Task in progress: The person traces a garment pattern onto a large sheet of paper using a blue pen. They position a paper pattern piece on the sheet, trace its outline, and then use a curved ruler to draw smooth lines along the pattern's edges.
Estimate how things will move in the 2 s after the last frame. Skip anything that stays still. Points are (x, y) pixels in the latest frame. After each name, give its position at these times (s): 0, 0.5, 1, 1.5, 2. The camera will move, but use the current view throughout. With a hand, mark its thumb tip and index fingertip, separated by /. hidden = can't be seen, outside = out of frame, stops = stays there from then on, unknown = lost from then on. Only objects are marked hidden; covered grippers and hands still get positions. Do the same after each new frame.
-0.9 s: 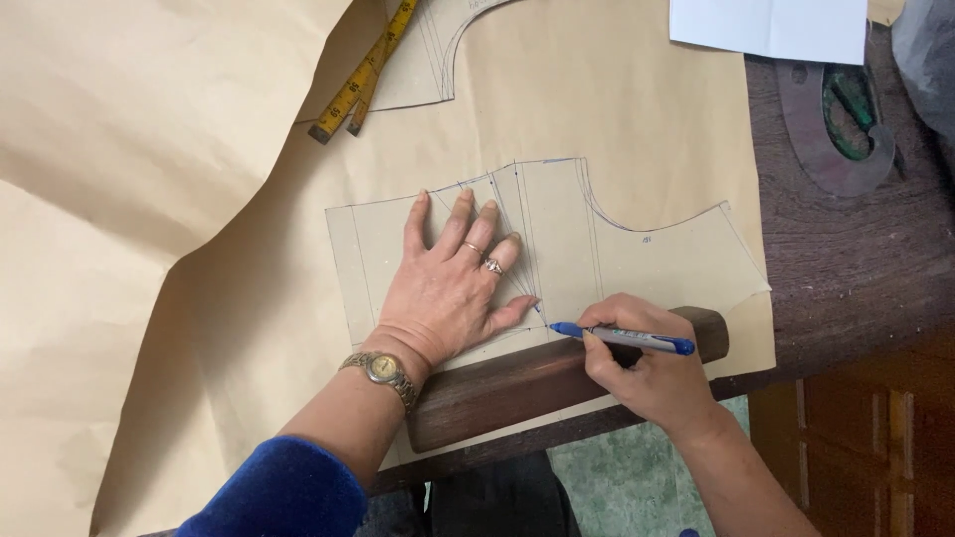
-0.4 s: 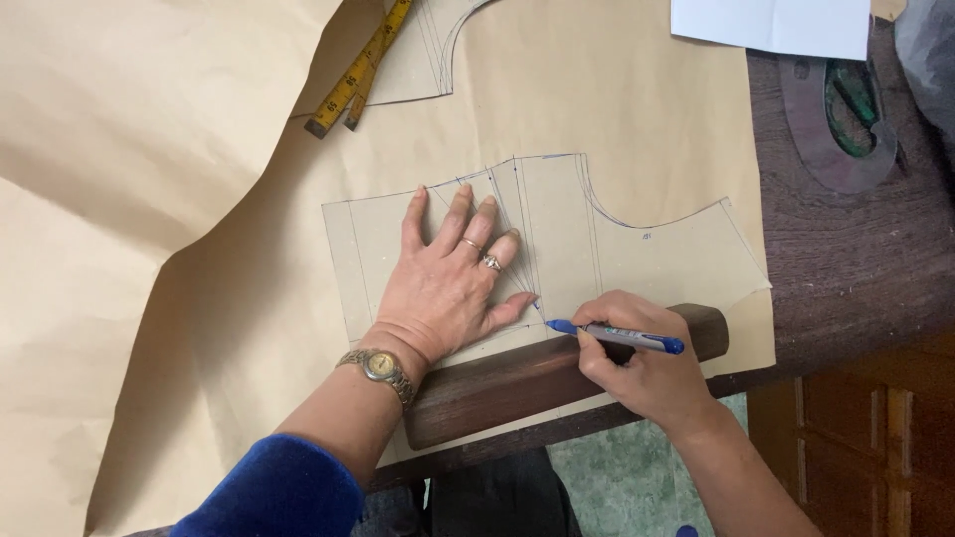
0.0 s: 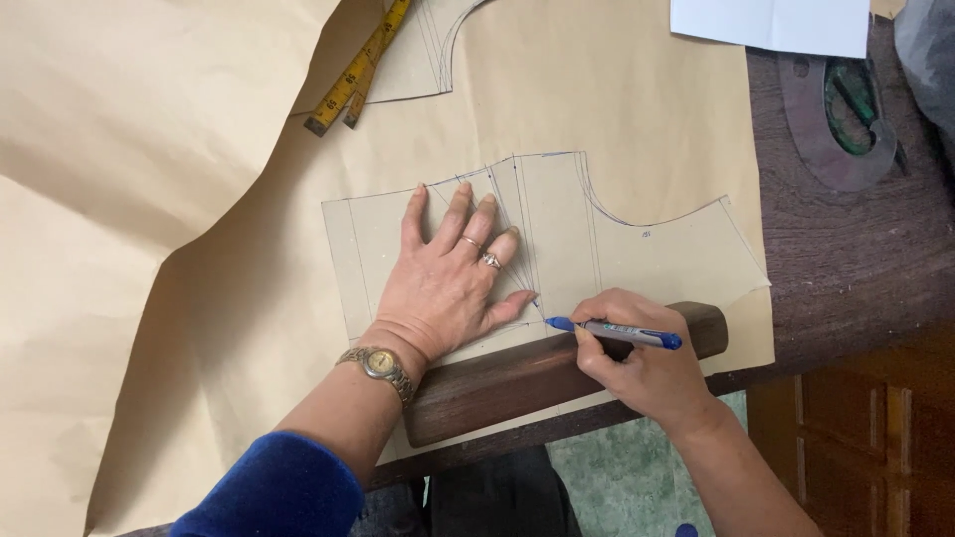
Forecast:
right hand: (570, 328)/(568, 320) (574, 329)/(569, 321) (572, 331)/(567, 325) (582, 324)/(577, 322) (558, 332)/(549, 323)

